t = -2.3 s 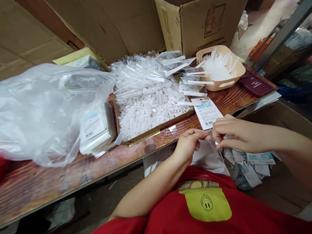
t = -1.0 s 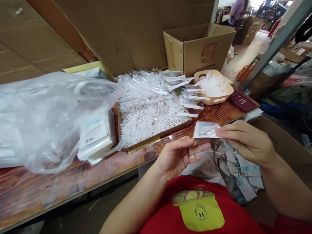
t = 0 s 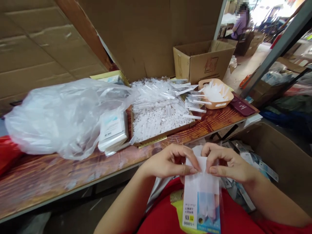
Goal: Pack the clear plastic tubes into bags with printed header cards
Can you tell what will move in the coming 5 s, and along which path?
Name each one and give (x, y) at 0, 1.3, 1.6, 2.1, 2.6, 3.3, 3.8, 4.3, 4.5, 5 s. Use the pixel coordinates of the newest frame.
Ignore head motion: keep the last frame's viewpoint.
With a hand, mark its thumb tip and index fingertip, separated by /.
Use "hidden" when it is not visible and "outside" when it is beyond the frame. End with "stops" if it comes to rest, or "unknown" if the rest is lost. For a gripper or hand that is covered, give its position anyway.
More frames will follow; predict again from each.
clear bag of tubes with printed card: (202, 195) (167, 111) (172, 127) (175, 134) (175, 134) (175, 131) (175, 131) (175, 131) (174, 131) (172, 131)
left hand: (198, 171)/(202, 172) (153, 114)/(159, 112) (162, 136)/(166, 137) unknown
right hand: (209, 171)/(208, 172) (180, 107)/(173, 106) (184, 131)/(182, 131) (186, 144)/(188, 143) (186, 147)/(188, 146) (186, 143)/(190, 142) (185, 141)/(191, 142) (186, 140)/(191, 142) (186, 140)/(193, 142) (182, 147)/(177, 143)

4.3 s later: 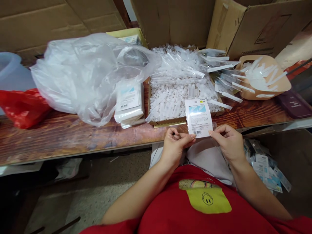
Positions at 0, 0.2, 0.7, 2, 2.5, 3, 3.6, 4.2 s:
clear bag of tubes with printed card: (199, 118) (198, 118) (196, 116) (196, 112) (186, 88) (171, 69) (166, 86) (182, 81)
left hand: (198, 135)/(176, 134) (197, 134)/(175, 133) (196, 132)/(176, 132) (193, 120)/(187, 110) (179, 93)/(177, 94) (173, 72)/(176, 63) (163, 79)/(162, 79) (174, 84)/(174, 82)
right hand: (210, 131)/(215, 134) (210, 130)/(217, 135) (203, 138)/(201, 132) (202, 117)/(201, 109) (186, 79)/(187, 86) (184, 90)/(171, 80) (175, 112)/(170, 102) (181, 82)/(182, 79)

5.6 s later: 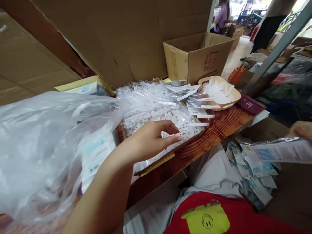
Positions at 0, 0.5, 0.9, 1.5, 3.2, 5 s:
clear bag of tubes with printed card: hidden hidden (200, 118) (200, 114) (177, 155) outside
left hand: (182, 138)/(177, 136) (195, 111)/(193, 116) (200, 114)/(198, 118) (203, 120)/(203, 123) (168, 155)/(167, 153) unknown
right hand: (296, 135)/(283, 141) (215, 119)/(212, 119) (201, 124)/(200, 121) (205, 124)/(206, 125) unknown

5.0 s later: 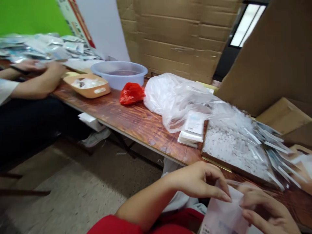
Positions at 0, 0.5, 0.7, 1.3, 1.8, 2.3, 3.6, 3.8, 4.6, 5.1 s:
clear bag of tubes with printed card: (225, 215) (246, 229) outside outside (273, 221) (285, 175) (257, 176) (256, 175) (257, 174) (257, 173)
left hand: (240, 216)/(228, 202) (255, 211)/(236, 206) (263, 212)/(247, 211) (267, 209)/(252, 211) (265, 195)/(255, 187) (267, 166)/(277, 172) (260, 193)/(243, 190) (258, 192)/(241, 188) (259, 191)/(235, 186) (260, 191)/(234, 186)

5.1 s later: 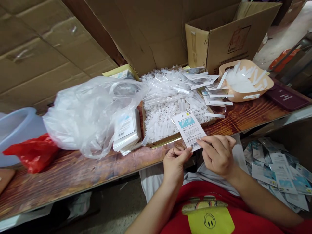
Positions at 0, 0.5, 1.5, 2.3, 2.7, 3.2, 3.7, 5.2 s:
clear bag of tubes with printed card: (190, 130) (189, 130) (213, 156) (215, 203) (221, 187) (227, 160) hidden hidden
left hand: (193, 148)/(180, 157) (192, 147)/(179, 158) (210, 168)/(204, 154) (243, 199)/(233, 185) (222, 192)/(217, 169) (228, 162)/(222, 155) (227, 110)/(218, 116) (217, 109)/(213, 110)
right hand: (205, 146)/(197, 142) (199, 142)/(189, 135) (221, 162)/(215, 146) outside outside/(232, 179) (236, 151)/(235, 150) unknown

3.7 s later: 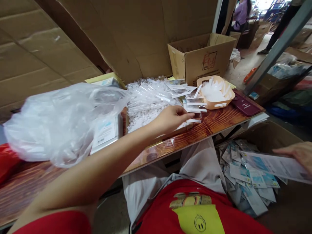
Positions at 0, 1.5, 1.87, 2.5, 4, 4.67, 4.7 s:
clear bag of tubes with printed card: hidden (190, 110) (190, 110) (176, 106) (189, 198) (185, 176) (185, 176)
left hand: (196, 117)/(190, 122) (191, 115)/(187, 117) (188, 113)/(183, 114) (171, 104)/(170, 106) (182, 189)/(178, 176) (171, 154)/(174, 156) (171, 154)/(174, 156)

